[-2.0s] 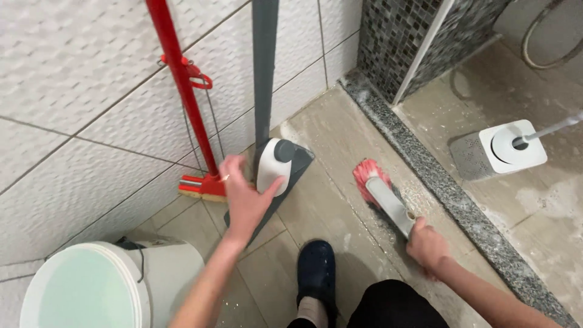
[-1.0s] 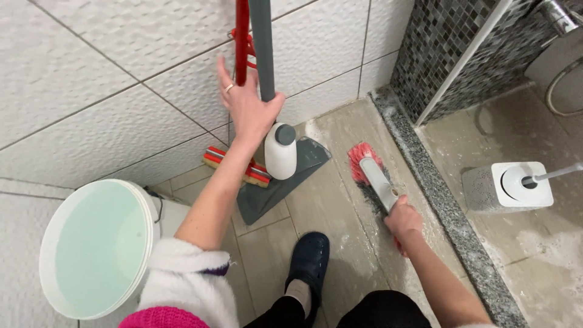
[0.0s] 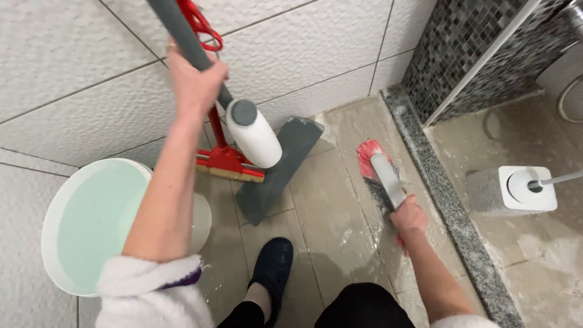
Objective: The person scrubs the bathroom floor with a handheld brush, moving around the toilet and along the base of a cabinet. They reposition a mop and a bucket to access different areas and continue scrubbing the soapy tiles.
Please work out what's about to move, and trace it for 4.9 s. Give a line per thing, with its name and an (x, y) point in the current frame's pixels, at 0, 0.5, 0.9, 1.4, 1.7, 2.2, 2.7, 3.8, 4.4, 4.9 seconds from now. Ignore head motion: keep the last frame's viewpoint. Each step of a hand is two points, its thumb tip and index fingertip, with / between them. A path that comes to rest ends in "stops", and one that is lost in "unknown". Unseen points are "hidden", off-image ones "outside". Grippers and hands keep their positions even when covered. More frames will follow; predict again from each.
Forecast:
red and grey scrub brush: (390, 186) (365, 150) (281, 169) (331, 152) (336, 164) (321, 191) (388, 187) (390, 189) (402, 193) (402, 193)
red sponge mop: (219, 132) (175, 127) (163, 127) (179, 132) (187, 131) (211, 127) (266, 120) (289, 118) (277, 110) (261, 115)
grey spray mop with white bottle: (252, 133) (206, 142) (197, 139) (209, 139) (216, 137) (240, 136) (298, 125) (330, 115) (334, 122) (342, 125)
left hand: (223, 66)/(213, 64) (168, 84)/(166, 88) (153, 82)/(153, 85) (171, 83)/(171, 87) (177, 81)/(173, 77) (206, 80)/(205, 86) (292, 61)/(286, 19) (336, 59)/(325, 60) (307, 52)/(299, 53) (245, 69)/(257, 50)
right hand: (400, 210)/(407, 207) (362, 168)/(373, 166) (289, 186)/(295, 174) (342, 169)/(349, 165) (341, 189)/(347, 183) (335, 206)/(341, 192) (392, 214)/(403, 208) (381, 209)/(407, 201) (322, 56)/(334, 58) (357, 46)/(362, 52)

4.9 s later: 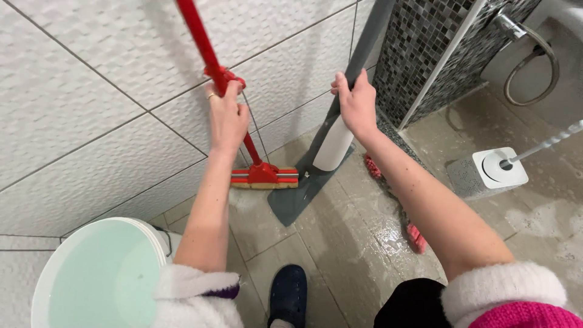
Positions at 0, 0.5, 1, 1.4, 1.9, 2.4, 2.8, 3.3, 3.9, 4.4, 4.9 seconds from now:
red and grey scrub brush: (392, 199) (392, 199) (392, 199) (392, 199) (392, 199) (392, 199) (412, 187) (402, 224) (360, 289) (264, 256) (334, 316)
red sponge mop: (251, 148) (230, 156) (248, 154) (284, 154) (295, 144) (290, 145) (295, 153) stops
grey spray mop with white bottle: (332, 144) (304, 133) (306, 122) stops
left hand: (235, 108)/(245, 89) (213, 104)/(224, 89) (227, 104)/(236, 89) (268, 108)/(274, 84) (299, 102)/(303, 78) (291, 105)/(297, 94) (289, 110)/(292, 82) (265, 199)/(263, 175) (197, 281)/(170, 263) (216, 288)/(217, 265) (240, 296)/(248, 272)
right hand: (339, 72)/(342, 77) (311, 52)/(325, 49) (310, 49)/(327, 44) (309, 58)/(336, 40) (336, 84)/(357, 63) (388, 159)/(394, 142) (405, 203)/(418, 203) (393, 231)/(411, 225) (388, 302)/(376, 275) (310, 247)/(298, 228) (391, 309)/(360, 298)

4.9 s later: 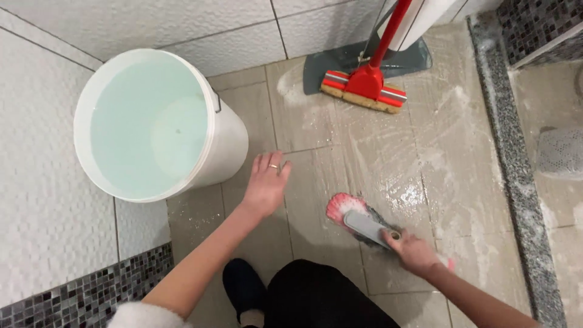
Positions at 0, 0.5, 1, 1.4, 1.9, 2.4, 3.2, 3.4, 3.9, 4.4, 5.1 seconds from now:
red and grey scrub brush: (378, 232) (324, 135) (324, 208) (304, 129) (248, 106) (269, 173) (216, 208) (211, 214) (236, 214) (339, 162) (322, 212)
left hand: (270, 185)/(285, 166) (229, 150)/(233, 125) (214, 154)/(197, 128) (216, 152)/(204, 134) (204, 144)/(200, 135) (209, 147)/(203, 135) (174, 176)/(153, 155) (186, 179)/(166, 158) (186, 178)/(174, 158) (187, 179)/(176, 161) (212, 158)/(201, 136)
right hand: (405, 247)/(379, 228) (336, 159)/(330, 135) (346, 219)/(326, 206) (317, 152)/(314, 128) (263, 126)/(255, 104) (286, 191)/(274, 170) (225, 218)/(211, 206) (216, 223)/(208, 217) (251, 217)/(239, 209) (359, 185)/(353, 159) (350, 219)/(331, 207)

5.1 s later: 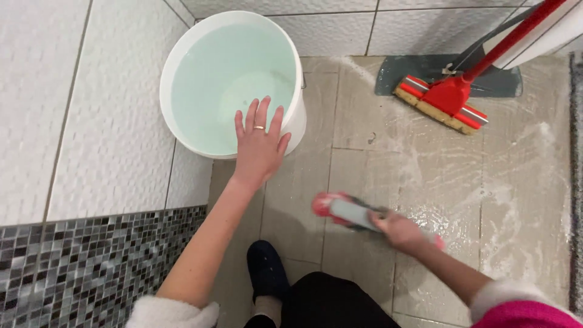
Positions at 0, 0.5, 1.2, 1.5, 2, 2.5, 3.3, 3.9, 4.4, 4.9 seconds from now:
red and grey scrub brush: (364, 217) (408, 160) (359, 178) (414, 189) (546, 234) (454, 216) outside outside outside outside
left hand: (288, 134)/(282, 110) (287, 129)/(281, 112) (287, 127)/(282, 110) (285, 128)/(290, 100) (374, 159)/(401, 144) (435, 173)/(456, 168) (446, 265)/(480, 256) (444, 249)/(471, 240) (445, 249)/(473, 239) (445, 245)/(471, 229)
right hand: (392, 232)/(375, 215) (411, 188)/(419, 161) (377, 196)/(364, 175) (429, 214)/(422, 187) (521, 250)/(564, 245) (447, 249)/(465, 222) outside outside outside outside

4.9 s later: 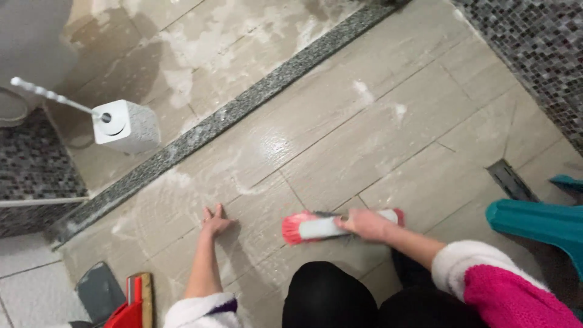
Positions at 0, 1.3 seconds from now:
red and grey scrub brush: (332, 227) (327, 190)
left hand: (238, 221)/(217, 207) (313, 195)/(314, 169)
right hand: (356, 226)/(338, 220) (341, 194)/(322, 189)

